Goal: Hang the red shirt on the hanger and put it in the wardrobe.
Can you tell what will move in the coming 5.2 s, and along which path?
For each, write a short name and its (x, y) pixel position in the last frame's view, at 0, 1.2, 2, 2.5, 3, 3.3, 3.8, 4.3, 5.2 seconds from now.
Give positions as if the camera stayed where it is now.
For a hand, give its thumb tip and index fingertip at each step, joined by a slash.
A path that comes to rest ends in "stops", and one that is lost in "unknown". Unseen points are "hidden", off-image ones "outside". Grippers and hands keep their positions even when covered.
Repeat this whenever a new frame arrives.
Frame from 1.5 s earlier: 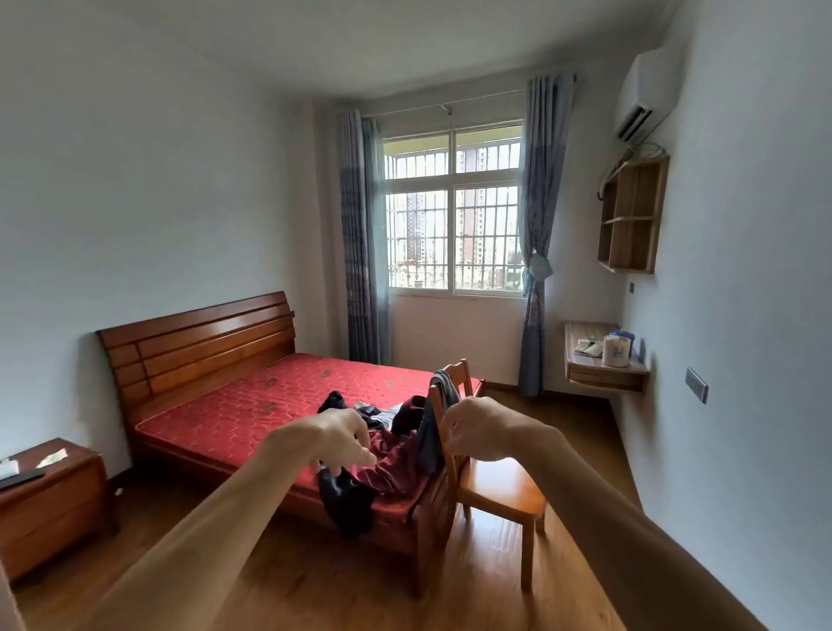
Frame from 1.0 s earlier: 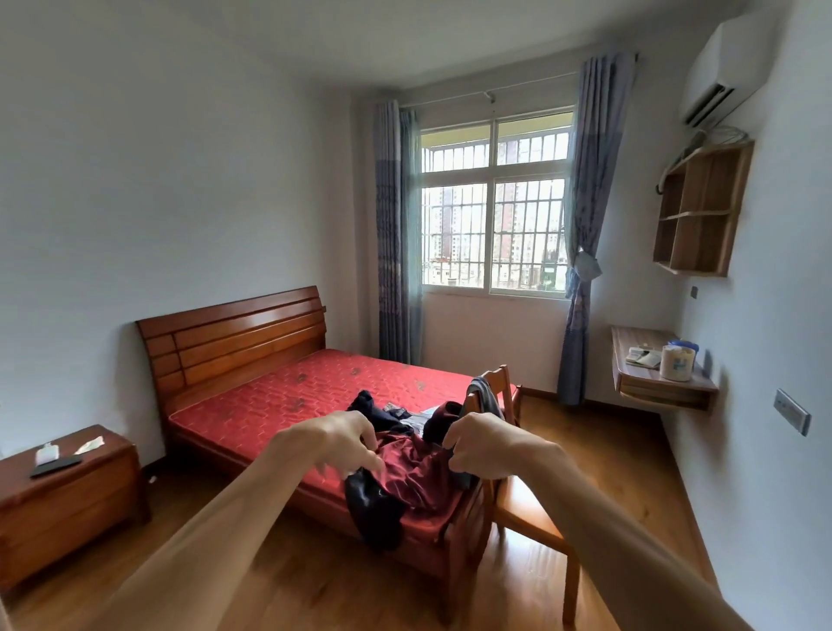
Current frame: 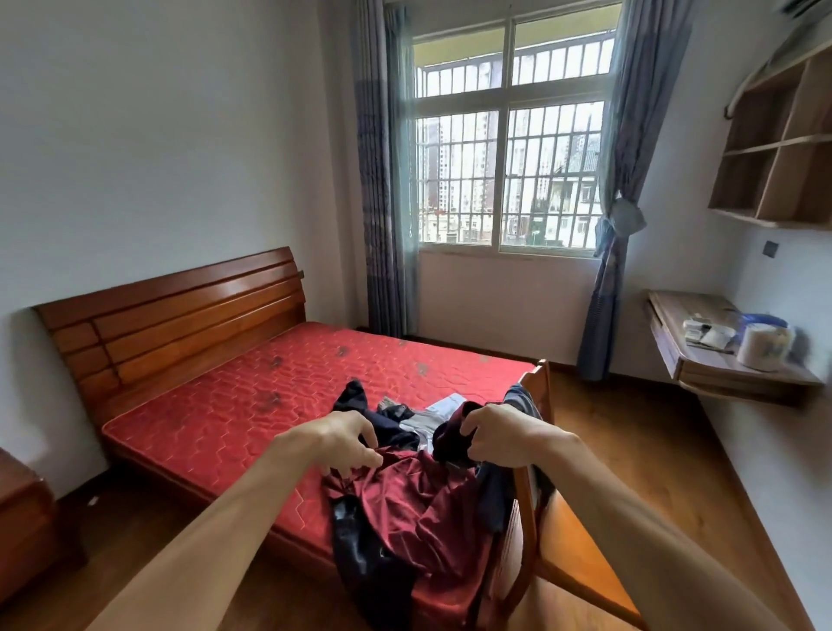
red short-sleeved shirt: (416, 510) (416, 510) (412, 521) (410, 518) (413, 420) (411, 365) (395, 312) (404, 314) (346, 319)
left hand: (382, 457)/(377, 443) (368, 360)/(369, 362) (425, 458)/(431, 460) (417, 459)/(415, 458) (404, 363)/(394, 356) (404, 297)/(397, 294) (397, 267)/(400, 262) (383, 267)/(387, 270) (348, 264)/(354, 260)
right hand: (478, 448)/(474, 444) (415, 362)/(406, 368) (449, 469)/(450, 469) (449, 463)/(453, 469) (463, 383)/(460, 382) (442, 341)/(448, 330) (411, 257)/(403, 253) (450, 268)/(449, 259) (365, 262)/(364, 256)

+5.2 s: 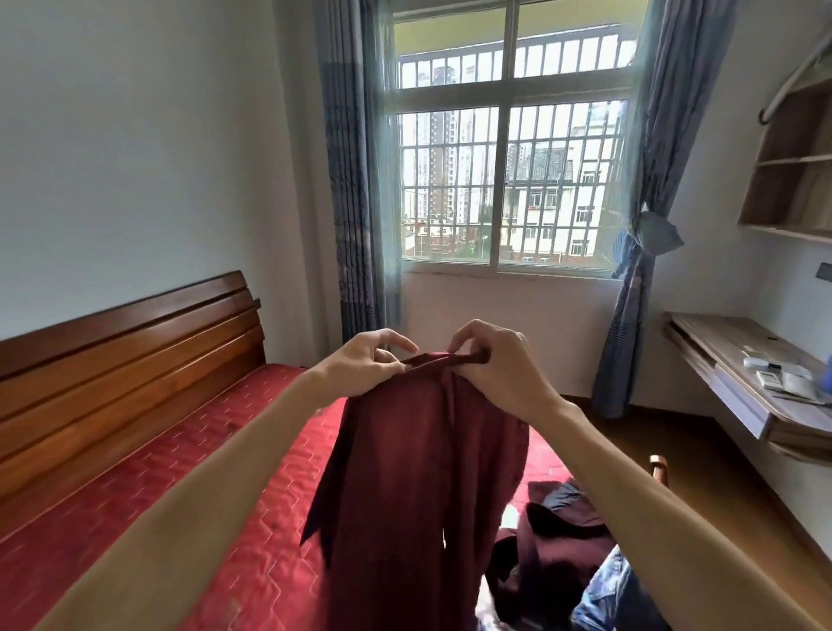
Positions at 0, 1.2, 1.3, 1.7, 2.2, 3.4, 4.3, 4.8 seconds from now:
red short-sleeved shirt: (416, 494) (536, 458) (544, 459) (513, 472) (455, 448) (332, 481) (201, 528) outside
left hand: (409, 368)/(416, 355) (424, 384)/(424, 382) (405, 379)/(406, 377) (336, 322)/(349, 309) (203, 316)/(281, 305) (232, 288)/(243, 275) (121, 433)/(139, 415) unknown
right hand: (452, 368)/(453, 357) (536, 300)/(546, 293) (536, 305)/(545, 295) (521, 373)/(519, 360) (486, 308)/(467, 261) (291, 314)/(242, 298) (185, 320)/(140, 314) outside

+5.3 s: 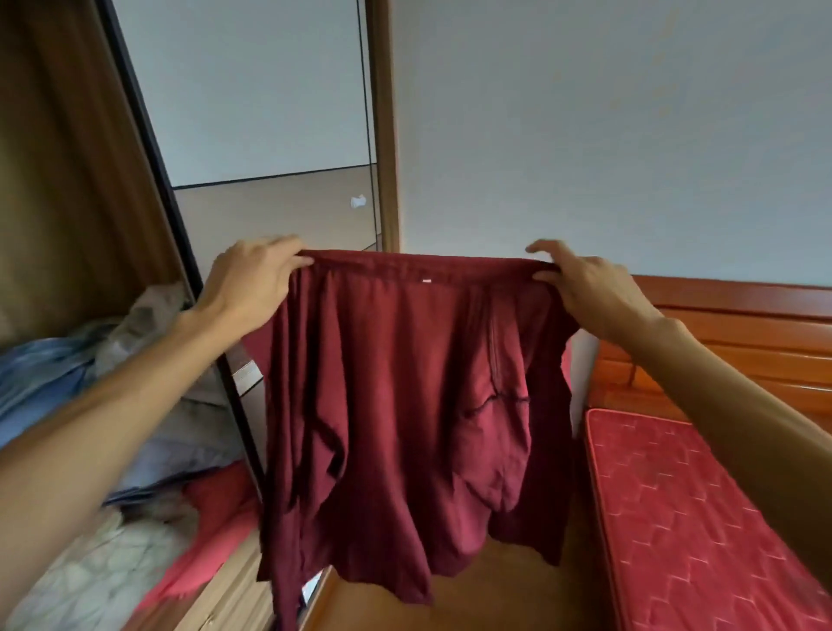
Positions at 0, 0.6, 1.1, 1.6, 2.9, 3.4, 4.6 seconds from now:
red short-sleeved shirt: (410, 416) (301, 388) (215, 348) outside outside outside (148, 479)
pink wire hanger: hidden hidden outside outside outside outside (296, 312)
left hand: (301, 250)/(302, 257) (195, 299)/(180, 317) (125, 246)/(134, 256) outside outside outside (79, 323)/(90, 327)
right hand: (537, 269)/(535, 248) (355, 271)/(370, 284) (125, 233)/(161, 251) outside unknown

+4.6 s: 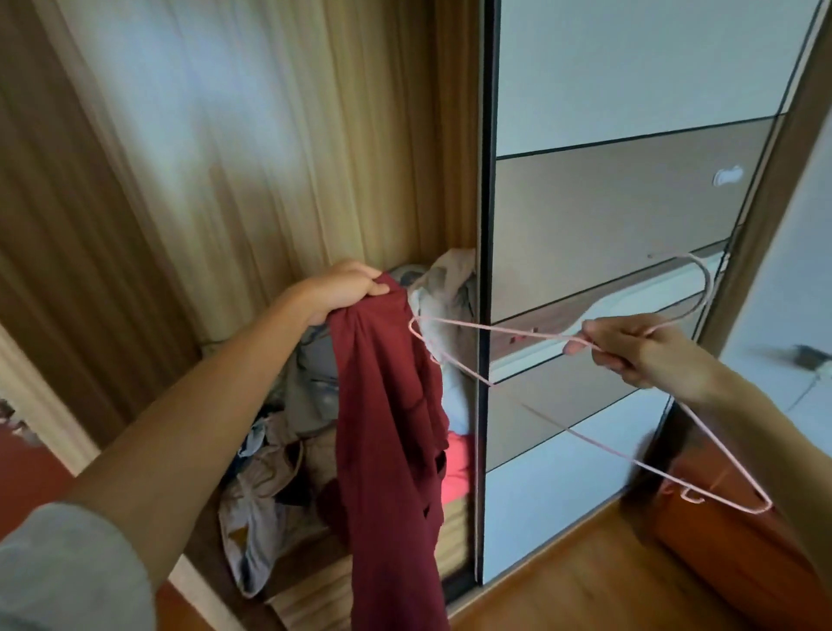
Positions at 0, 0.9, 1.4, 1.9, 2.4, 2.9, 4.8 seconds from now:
red short-sleeved shirt: (390, 455) (461, 455) (415, 423) (372, 435) (400, 432) (415, 381) (363, 353)
pink wire hanger: (605, 390) (507, 386) (494, 329) (409, 309) (407, 303) (366, 240) (270, 186)
left hand: (385, 290)/(392, 294) (481, 323)/(489, 336) (459, 277)/(472, 287) (370, 265)/(386, 268) (374, 277)/(373, 287) (342, 227)/(350, 211) (263, 213)/(282, 194)
right hand: (591, 316)/(565, 345) (530, 275)/(507, 272) (488, 433)/(495, 425) (515, 369)/(513, 368) (461, 274)/(464, 287) (483, 246)/(479, 230) unknown

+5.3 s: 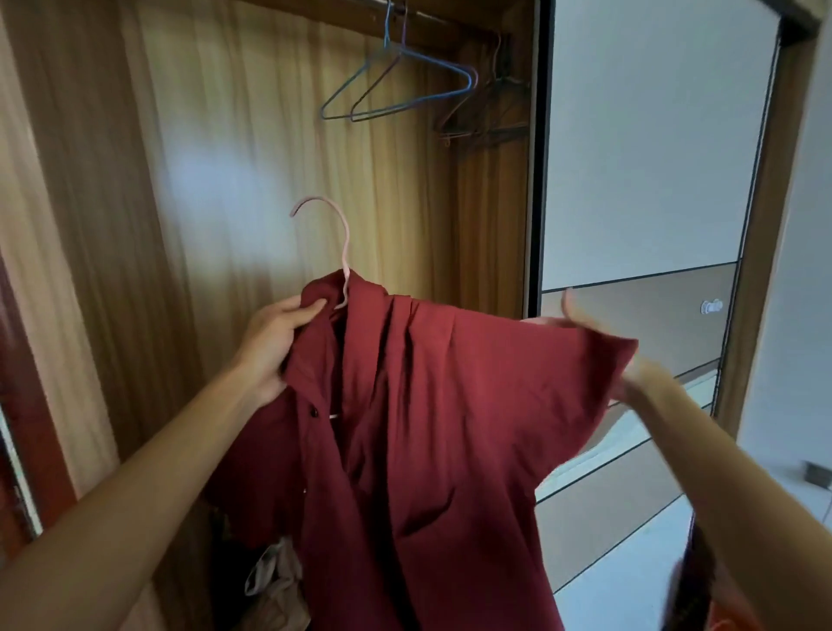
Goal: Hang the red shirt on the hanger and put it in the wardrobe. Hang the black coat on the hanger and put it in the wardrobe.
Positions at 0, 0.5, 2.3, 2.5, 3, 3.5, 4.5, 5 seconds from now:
red short-sleeved shirt: (410, 462) (362, 402) (273, 179) (268, 185) (261, 198) (273, 237) hidden hidden
pink wire hanger: (343, 302) (334, 253) outside outside outside outside hidden hidden
left hand: (327, 304)/(341, 292) (318, 253)/(329, 248) (269, 48)/(257, 22) (268, 82)/(250, 53) (265, 99)/(249, 65) (311, 147)/(306, 135) outside unknown
right hand: (550, 306)/(525, 340) (429, 285)/(422, 300) (281, 34)/(263, 27) (288, 58)/(273, 58) (297, 86)/(286, 65) (376, 158)/(372, 151) outside unknown

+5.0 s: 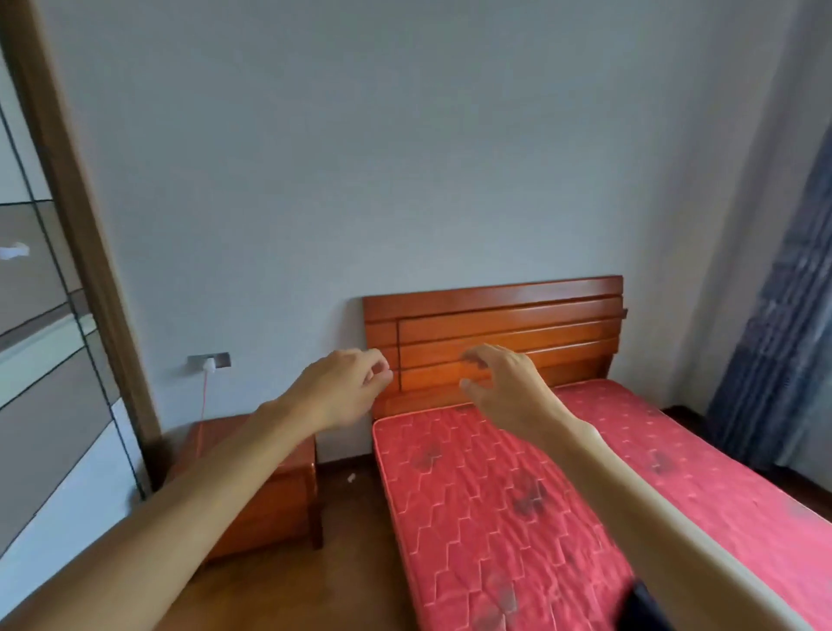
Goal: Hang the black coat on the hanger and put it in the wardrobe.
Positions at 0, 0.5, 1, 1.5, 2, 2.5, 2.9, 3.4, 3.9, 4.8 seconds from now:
black coat: (640, 609) (640, 609) (640, 609) (640, 609) outside outside outside outside outside outside
left hand: (389, 367)/(386, 373) (627, 460)/(616, 460) (736, 534)/(727, 537) outside outside outside outside outside outside (778, 342)/(773, 336)
right hand: (464, 381)/(460, 355) (705, 507)/(702, 480) (818, 610)/(814, 597) outside outside outside outside outside outside outside

